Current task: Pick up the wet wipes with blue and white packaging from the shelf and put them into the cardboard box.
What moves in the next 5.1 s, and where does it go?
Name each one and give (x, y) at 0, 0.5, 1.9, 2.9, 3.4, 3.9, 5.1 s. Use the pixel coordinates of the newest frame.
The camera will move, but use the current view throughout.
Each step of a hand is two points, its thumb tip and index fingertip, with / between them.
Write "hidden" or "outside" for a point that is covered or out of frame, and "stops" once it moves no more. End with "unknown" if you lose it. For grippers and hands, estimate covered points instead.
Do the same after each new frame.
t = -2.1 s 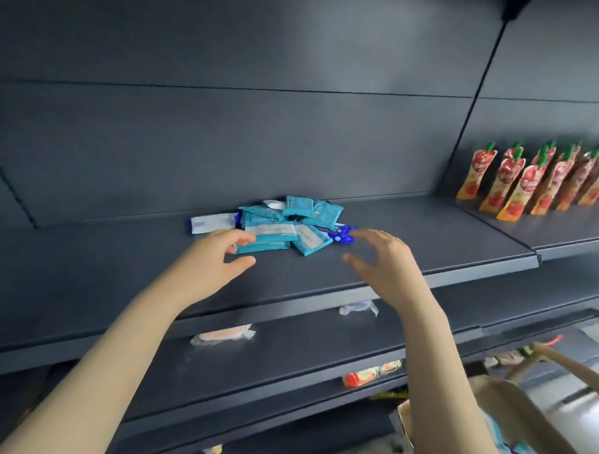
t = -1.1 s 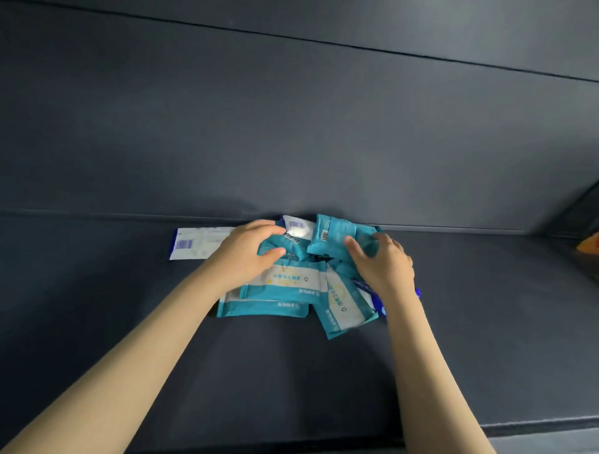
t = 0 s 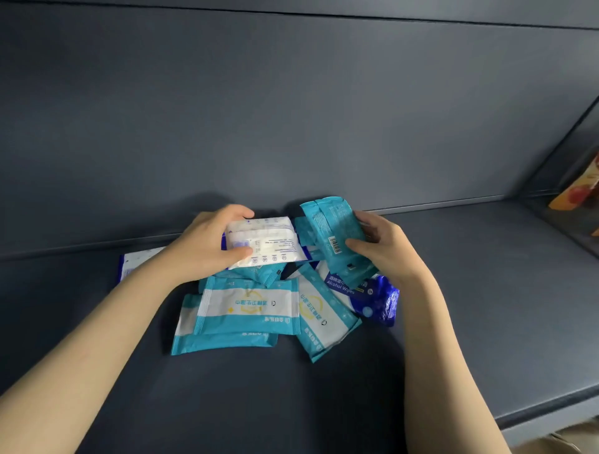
white and blue wet wipe packs: (265, 242) (186, 260) (403, 431) outside outside outside hidden
bunch of teal wet wipe packs: (337, 238) (313, 250) outside outside outside outside hidden
left hand: (249, 246)/(253, 213) (165, 272)/(176, 254) (377, 428)/(383, 413) outside outside outside (234, 400)/(249, 383)
right hand: (347, 241)/(350, 214) (325, 247)/(326, 231) outside outside outside outside (412, 383)/(408, 340)

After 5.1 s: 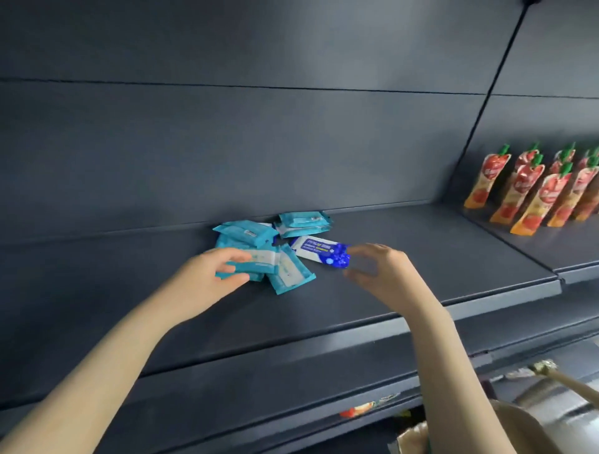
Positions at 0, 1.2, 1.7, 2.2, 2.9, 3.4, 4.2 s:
bunch of teal wet wipe packs: (245, 232) (252, 235) (230, 234) (252, 247) (254, 274) (223, 274) (321, 323)
blue and white 75% alcohol wipes pack: (320, 251) (324, 227) (310, 233) (308, 223) (313, 231) (310, 240) (469, 389)
left hand: (247, 275)/(256, 261) (255, 238)/(255, 221) (234, 231)/(237, 226) (254, 236)/(256, 240) (264, 273)/(251, 260) (226, 264)/(223, 263) (327, 315)/(329, 296)
right hand: (346, 272)/(345, 253) (326, 236)/(313, 213) (309, 227)/(303, 216) (310, 216)/(311, 210) (313, 228)/(306, 204) (312, 234)/(307, 213) (485, 387)/(505, 358)

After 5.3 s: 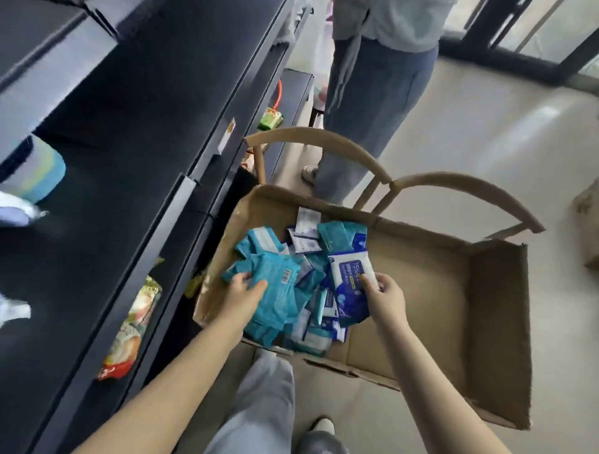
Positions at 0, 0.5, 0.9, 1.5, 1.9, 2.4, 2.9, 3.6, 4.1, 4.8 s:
bunch of teal wet wipe packs: (274, 288) (308, 263) stops
blue and white 75% alcohol wipes pack: (353, 286) (337, 265) (338, 270) stops
left hand: (264, 279)/(255, 273) (302, 259)/(293, 257) (291, 264)/(285, 256) outside unknown
right hand: (362, 276)/(361, 276) (345, 263)/(350, 264) (346, 257)/(352, 250) (183, 370)/(146, 315) unknown

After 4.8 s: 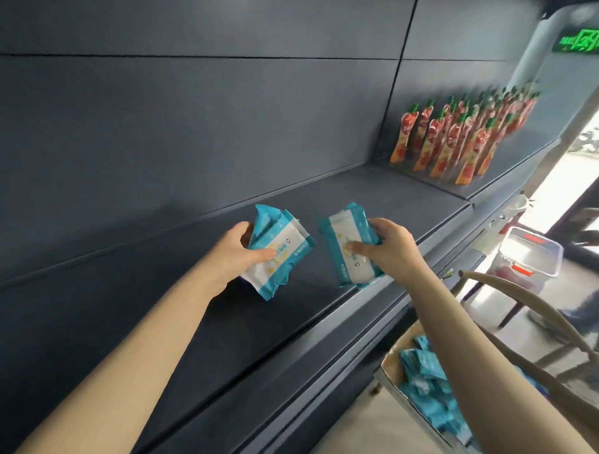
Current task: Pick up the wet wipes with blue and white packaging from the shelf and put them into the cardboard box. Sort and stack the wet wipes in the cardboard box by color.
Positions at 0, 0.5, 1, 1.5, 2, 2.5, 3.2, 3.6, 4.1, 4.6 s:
teal wet wipes with white stripe: (278, 251) (491, 309) (501, 371) (493, 364) (494, 367) (582, 413) outside outside stops
teal wet wipes with white stripe: (351, 245) outside (596, 394) (532, 373) (527, 377) outside outside outside stops
teal wet wipe pack with barcode: hidden hidden hidden hidden hidden (493, 352) (493, 352) (493, 352) (480, 350) (494, 348)
teal wet wipe pack with white stripe: hidden hidden hidden hidden hidden (517, 367) (517, 367) (517, 367) (508, 364) (540, 376)
left hand: (277, 249)/(267, 235) (507, 310)/(502, 289) (516, 361)/(500, 344) (497, 358)/(494, 352) (496, 360)/(488, 354) (576, 402)/(569, 393) outside (528, 364)/(524, 360) (484, 348)/(475, 349) (493, 346)/(488, 344)
right hand: (347, 242)/(357, 224) outside (598, 385)/outside (532, 369)/(538, 370) (531, 373)/(540, 372) outside outside (589, 419)/(590, 413) (512, 364)/(520, 372) (550, 383)/(553, 384)

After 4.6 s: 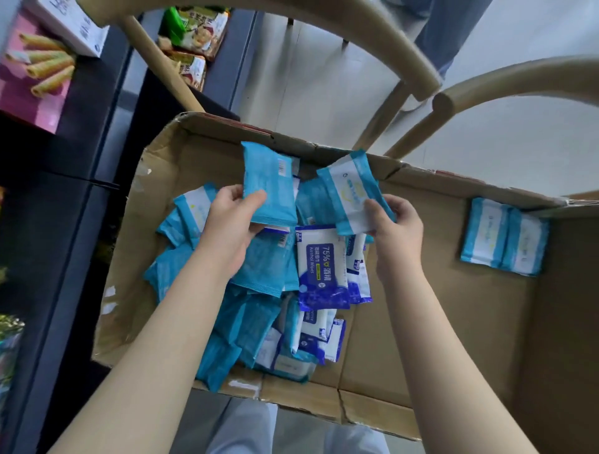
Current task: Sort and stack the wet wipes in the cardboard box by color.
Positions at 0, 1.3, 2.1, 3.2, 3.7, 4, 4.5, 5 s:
teal wet wipe pack with barcode: (270, 184) (489, 231) stops
teal wet wipe pack with white stripe: (354, 193) (532, 248) stops
teal wet wipe pack with barcode: (168, 270) (168, 270) (168, 270) (232, 310) (452, 306) (472, 293) stops
teal wet wipe pack with barcode: (265, 262) (265, 262) (265, 262) (350, 291) (520, 327) (515, 312) stops
left hand: (261, 189)/(255, 185) (483, 235)/(476, 223) (250, 310)/(226, 291) (221, 320)/(220, 299) (438, 306)/(432, 295) (459, 295)/(454, 287) (378, 304)/(383, 289) (197, 322)/(183, 320)
right hand: (370, 200)/(376, 197) (541, 259)/(555, 252) (333, 321)/(332, 308) (363, 313)/(369, 300) (536, 345)/(535, 337) (528, 326)/(532, 320) (472, 329)/(474, 314) (276, 328)/(283, 316)

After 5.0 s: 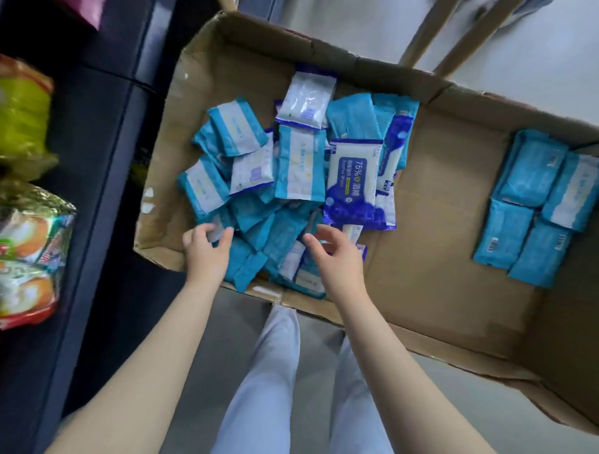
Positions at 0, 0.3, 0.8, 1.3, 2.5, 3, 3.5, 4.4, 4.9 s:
teal wet wipe pack with white stripe: (203, 186) (203, 186) (198, 183) (322, 220) (517, 234) (517, 234) (517, 234) hidden hidden
teal wet wipe pack with white stripe: hidden (316, 230) (320, 239) (431, 256) (552, 256) (552, 256) (552, 256) hidden hidden
teal wet wipe pack with white stripe: (301, 163) (301, 163) (301, 163) (301, 163) (301, 163) (287, 163) (403, 173) (514, 230) (514, 230)
teal wet wipe pack with barcode: (354, 117) (354, 117) (354, 117) (354, 117) (354, 117) (347, 119) (485, 169) (548, 256) (548, 256)
left hand: (229, 228)/(216, 228) (218, 202)/(202, 221) (194, 199)/(187, 208) (314, 245)/(312, 223) (306, 159)/(282, 148) (281, 166)/(271, 158) (386, 173)/(381, 163) (418, 185)/(423, 169) (211, 147)/(196, 153)
right hand: (306, 234)/(312, 227) (315, 237)/(326, 233) (326, 242)/(326, 246) (453, 256)/(449, 245) (428, 171)/(426, 162) (353, 123)/(366, 132) (508, 186)/(516, 180) (540, 226)/(554, 215) (265, 114)/(273, 103)

